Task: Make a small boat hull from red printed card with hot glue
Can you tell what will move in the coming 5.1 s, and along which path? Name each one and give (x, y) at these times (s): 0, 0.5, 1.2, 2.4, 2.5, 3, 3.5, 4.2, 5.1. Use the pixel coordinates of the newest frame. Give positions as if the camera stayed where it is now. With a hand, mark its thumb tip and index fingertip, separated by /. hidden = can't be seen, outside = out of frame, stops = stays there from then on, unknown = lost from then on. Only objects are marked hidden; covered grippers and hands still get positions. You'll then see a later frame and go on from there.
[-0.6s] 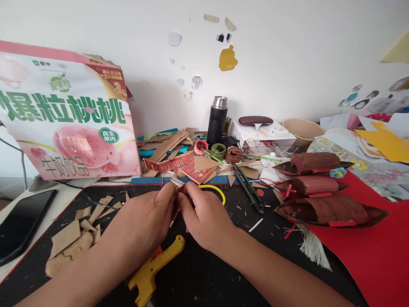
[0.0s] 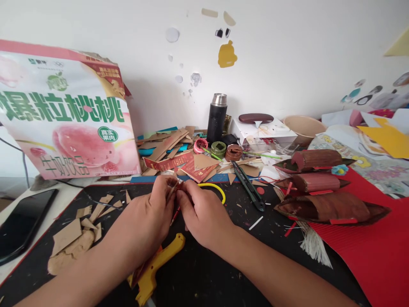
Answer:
red printed card boat hull: (160, 240) (160, 241) (158, 246) stops
left hand: (172, 195)/(174, 185) (170, 195)/(176, 185) (171, 196)/(176, 194) stops
right hand: (179, 193)/(179, 202) (180, 193)/(178, 201) (180, 194)/(176, 200) (180, 195)/(177, 196) (180, 196)/(177, 196) (179, 199)/(176, 201) stops

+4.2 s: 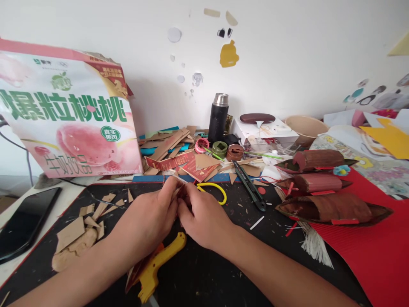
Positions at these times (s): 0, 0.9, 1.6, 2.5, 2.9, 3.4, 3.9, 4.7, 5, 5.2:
red printed card boat hull: (157, 245) (157, 245) (158, 245) (157, 245) (158, 244) (158, 244) (157, 244) (149, 240) (143, 236) (138, 235)
right hand: (179, 202)/(177, 197) (180, 201)/(179, 198) (180, 201)/(179, 198) (180, 201)/(180, 198) (180, 201)/(179, 198) (180, 201)/(179, 198) (181, 201)/(180, 198) (178, 201)/(179, 203) (174, 200)/(178, 204) (173, 203)/(177, 206)

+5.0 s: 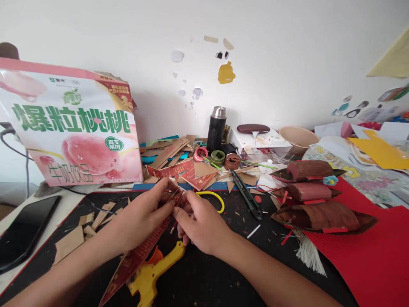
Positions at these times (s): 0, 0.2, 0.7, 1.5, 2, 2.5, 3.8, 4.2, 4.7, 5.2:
red printed card boat hull: (144, 246) (139, 245) (135, 236) (138, 239) (139, 242) (153, 225) (171, 219) (170, 220) (166, 228) (163, 227)
left hand: (175, 199)/(173, 200) (173, 200)/(175, 200) (176, 194)/(181, 187) (182, 198)/(186, 178) (184, 202)/(193, 197) (175, 186)/(179, 181) (177, 181)/(180, 179) (175, 181)/(177, 181) (175, 184)/(176, 190) (173, 180)/(167, 198)
right hand: (174, 209)/(178, 213) (172, 212)/(176, 215) (172, 204)/(176, 208) (186, 185)/(185, 195) (188, 183)/(189, 193) (193, 179)/(193, 197) (175, 197)/(177, 205) (170, 208)/(176, 211) (166, 215)/(177, 218) (165, 215)/(177, 219)

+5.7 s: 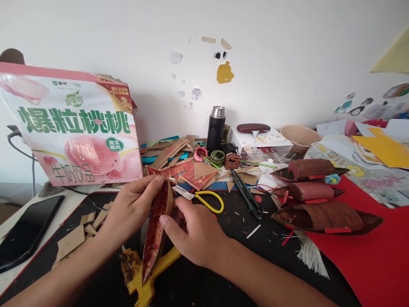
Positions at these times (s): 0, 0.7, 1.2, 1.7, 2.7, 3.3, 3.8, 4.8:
red printed card boat hull: (157, 226) (160, 201) (136, 181) (133, 181) (135, 201) (132, 226) (131, 222) (137, 220)
yellow hot glue gun: (144, 281) (144, 281) (141, 276) (137, 278) (181, 176) (181, 180) (179, 184) (184, 186)
left hand: (168, 176)/(165, 199) (172, 193)/(177, 186) (152, 168)/(150, 168) (150, 165)/(150, 169) (150, 183)/(153, 186) (148, 212)/(155, 207) (148, 210)/(156, 207) (148, 213)/(158, 208)
right hand: (161, 219)/(172, 222) (172, 198)/(172, 201) (138, 291)/(158, 259) (153, 282)/(150, 261) (195, 173)/(194, 210) (187, 180)/(193, 210) (180, 189)/(192, 221) (181, 191)/(194, 225)

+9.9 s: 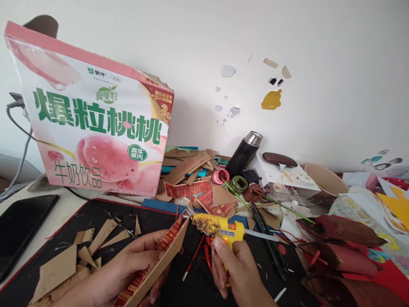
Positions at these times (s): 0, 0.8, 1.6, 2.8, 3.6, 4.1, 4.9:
right hand: (215, 234)/(221, 279) (215, 235)/(222, 279) (217, 233)/(222, 279) (216, 234)/(221, 278) (214, 236)/(220, 281) (211, 238)/(217, 272) (211, 239)/(214, 273)

